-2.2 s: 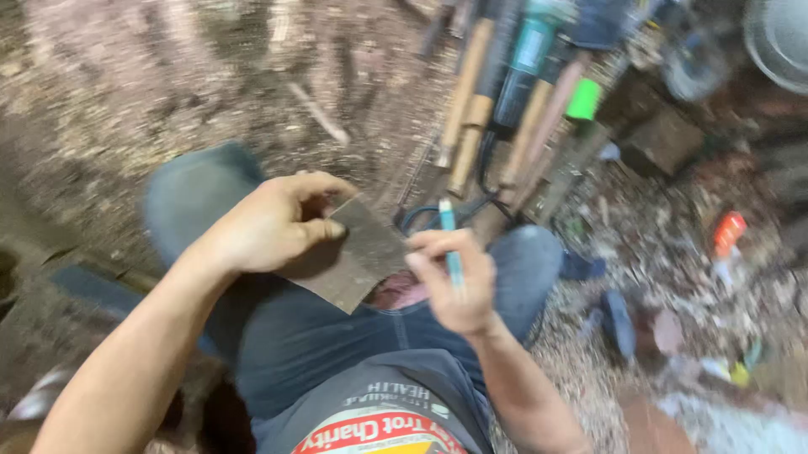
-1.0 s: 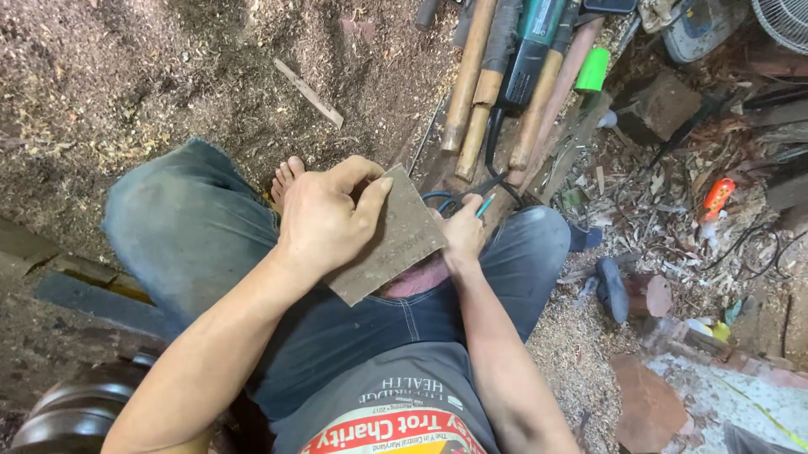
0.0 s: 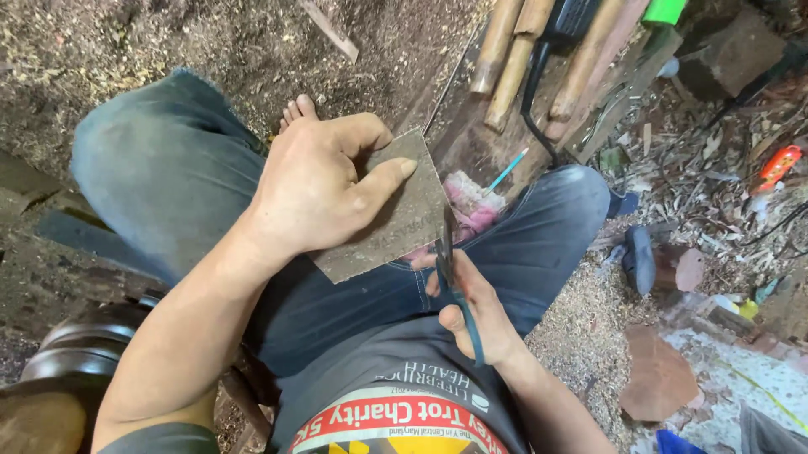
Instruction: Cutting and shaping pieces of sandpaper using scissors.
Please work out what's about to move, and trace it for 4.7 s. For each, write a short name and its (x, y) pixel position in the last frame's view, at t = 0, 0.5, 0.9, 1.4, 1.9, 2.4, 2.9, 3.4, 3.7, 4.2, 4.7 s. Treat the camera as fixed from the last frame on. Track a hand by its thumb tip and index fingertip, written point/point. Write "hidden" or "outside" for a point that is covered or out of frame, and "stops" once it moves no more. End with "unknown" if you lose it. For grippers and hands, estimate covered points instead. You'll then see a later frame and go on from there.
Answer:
sandpaper sheet: (385, 212) (387, 210) (386, 213) (387, 215) (392, 218) (394, 222) (407, 240) (407, 240) (405, 246) (414, 264) (408, 226)
blue-handled scissors: (452, 280) (444, 271) (444, 269) (444, 273) (444, 271) (446, 272) (454, 280) (453, 279) (450, 276) (454, 274) (481, 233)
left hand: (403, 164)/(380, 163) (401, 165)/(376, 165) (400, 166)/(376, 167) (402, 169)/(375, 173) (406, 173)/(390, 170) (408, 177)/(388, 177) (429, 202)/(403, 202) (426, 200)/(399, 205) (430, 202)/(407, 205) (443, 222)/(424, 225) (410, 168)/(410, 174)
right hand: (448, 320)/(422, 265) (438, 318)/(416, 255) (438, 316)/(414, 257) (435, 320)/(416, 267) (431, 314)/(428, 293) (421, 306)/(433, 293) (433, 281)/(431, 278) (437, 278)/(442, 286) (431, 277)/(428, 277) (434, 274)/(430, 265) (473, 259)/(504, 251)

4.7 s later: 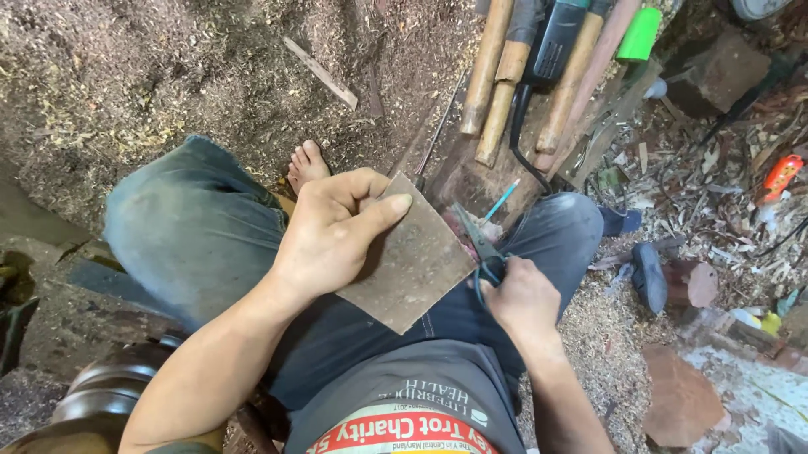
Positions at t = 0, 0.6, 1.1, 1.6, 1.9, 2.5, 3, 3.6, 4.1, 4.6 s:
sandpaper sheet: (404, 255) (453, 245) (469, 189) (482, 148) (515, 145) (450, 160) (441, 186) (471, 169) (464, 174) (441, 187)
blue-handled scissors: (484, 256) (497, 307) (493, 270) stops
bright green cylinder: (639, 34) (639, 34) (643, 34) (581, 140) (478, 184) (443, 200) (482, 203) (477, 183) (446, 172) (441, 183)
left hand: (402, 202)/(404, 207) (427, 244)/(430, 219) (432, 175)/(477, 168) (455, 159)/(471, 127) (460, 187)/(484, 136) (436, 190)/(426, 123) (458, 217)/(420, 142) (448, 210)/(454, 141) (425, 191)/(446, 138) (427, 206)/(437, 151)
right hand: (477, 281)/(506, 272) (482, 258)/(473, 222) (678, 12)/outside (629, 147)/(658, 101) (486, 218)/(527, 181) (430, 245)/(473, 164) (463, 249)/(498, 178) (472, 236)/(506, 166) (464, 226)/(491, 190) (447, 239)/(490, 213)

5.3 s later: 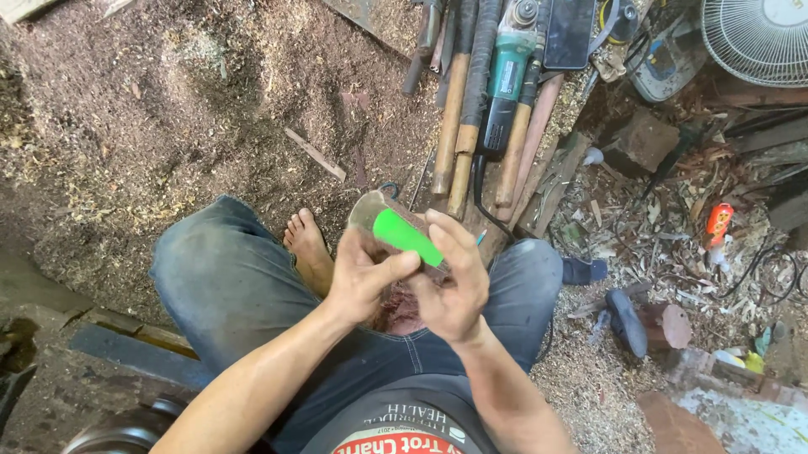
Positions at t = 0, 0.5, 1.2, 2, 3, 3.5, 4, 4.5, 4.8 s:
sandpaper sheet: (391, 227) (416, 231) (407, 259) (425, 271) (423, 300) (418, 298) (418, 294) (415, 290) (422, 287)
bright green cylinder: (407, 237) (433, 246) (425, 272) (440, 292) (425, 314) (439, 320) (441, 309) (427, 298) (421, 294)
left hand: (413, 258)/(411, 221) (410, 261)/(398, 226) (405, 281)/(409, 246) (438, 311)/(441, 276) (398, 323)/(400, 303) (391, 315)/(389, 298) (419, 318)/(417, 298) (424, 318)/(407, 287) (427, 315)/(412, 293)
right hand: (406, 263)/(438, 233) (426, 264)/(452, 226) (423, 284)/(431, 255) (452, 297)/(456, 279) (416, 318)/(424, 273) (407, 307)/(431, 278) (432, 328)/(447, 288) (441, 306)/(451, 290) (448, 306)/(458, 289)

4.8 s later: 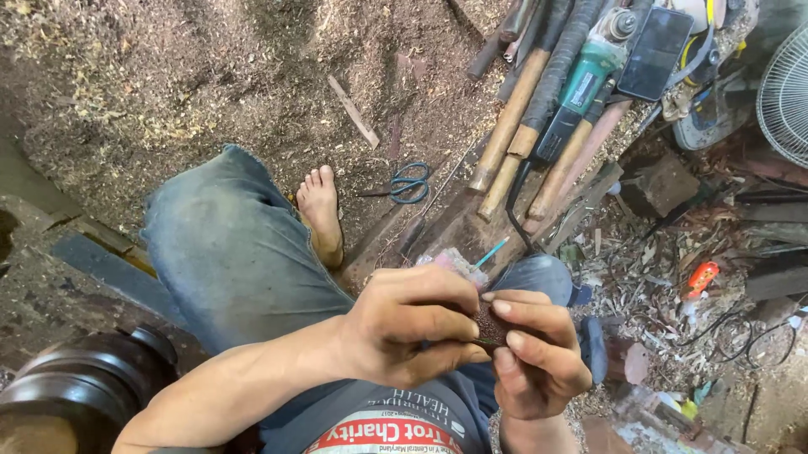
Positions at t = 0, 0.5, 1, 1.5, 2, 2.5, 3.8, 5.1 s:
sandpaper sheet: (477, 325) (457, 313) (441, 345) (431, 374) (424, 412) (425, 400) (324, 235) (401, 325)
teal pencil: (490, 253) (490, 253) (490, 253) (490, 253) (490, 253) (490, 253) (490, 253) (546, 420)
bright green cylinder: (473, 331) (463, 319) (446, 357) hidden hidden hidden (325, 241) (406, 329)
left hand: (477, 360)/(471, 335) (486, 366)/(480, 294) (475, 374)/(462, 323) (457, 380)/(454, 339) (447, 396)/(448, 359) (446, 377)/(445, 345) (348, 227)/(337, 204) (415, 324)/(417, 299)
right hand: (498, 351)/(516, 339) (510, 348)/(521, 336) (442, 347)/(454, 338) (428, 357)/(455, 342) (435, 383)/(454, 376) (438, 382)/(451, 365) (415, 241)/(411, 232) (579, 448)/(600, 424)

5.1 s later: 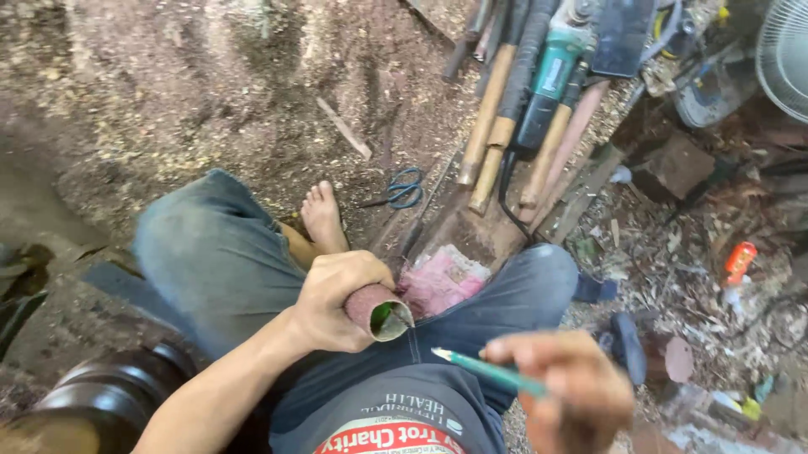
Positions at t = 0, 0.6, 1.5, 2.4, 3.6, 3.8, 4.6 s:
sandpaper sheet: (376, 310) (383, 326) (390, 332) (381, 335) (355, 250) (363, 246) (400, 262)
teal pencil: (492, 372) (405, 361) (420, 352) (410, 355) (497, 248) (494, 248) (480, 237)
bright green cylinder: (381, 314) hidden hidden hidden (365, 263) (363, 266) (405, 275)
left hand: (392, 310)/(388, 284) (396, 321)/(390, 292) (398, 324)/(394, 292) (396, 331)/(392, 300) (376, 296)/(384, 253) (354, 282)/(391, 256) (384, 309)/(388, 214)
right hand: (544, 407)/(559, 380) (424, 384)/(423, 387) (428, 379)/(426, 370) (438, 386)/(441, 373) (509, 268)/(504, 259) (480, 278)/(483, 261) (388, 297)/(412, 253)

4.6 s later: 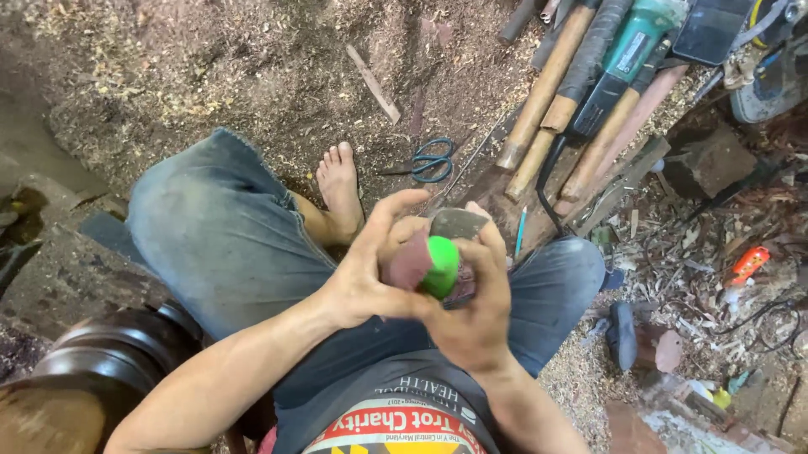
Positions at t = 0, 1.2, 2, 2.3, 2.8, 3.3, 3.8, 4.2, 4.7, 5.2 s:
sandpaper sheet: (436, 252) (373, 179) (333, 151) (304, 150) (365, 260) (341, 290) (337, 275) (339, 254) (344, 258) (343, 260)
blue-handled scissors: (425, 164) (425, 164) (443, 193) (450, 203) (501, 281) (495, 290) (457, 283) (453, 315) (427, 321) (416, 322)
bright green cylinder: (438, 266) (511, 247) stops
left hand: (418, 308)/(427, 194) (316, 193)/(337, 144) (281, 180)/(329, 132) (256, 193)/(305, 113) (293, 269)/(348, 250) (253, 332)/(219, 191) (362, 248)/(321, 223) (364, 233)/(349, 204) (366, 239)/(352, 212) (359, 255)/(342, 230)
right hand: (416, 288)/(450, 243) (400, 178)/(410, 162) (416, 163)/(410, 142) (436, 205)/(443, 198) (444, 298)/(470, 252) (427, 298)/(460, 260) (439, 311)/(447, 246) (434, 355)/(459, 273) (429, 362)/(411, 275) (405, 368)/(412, 268)

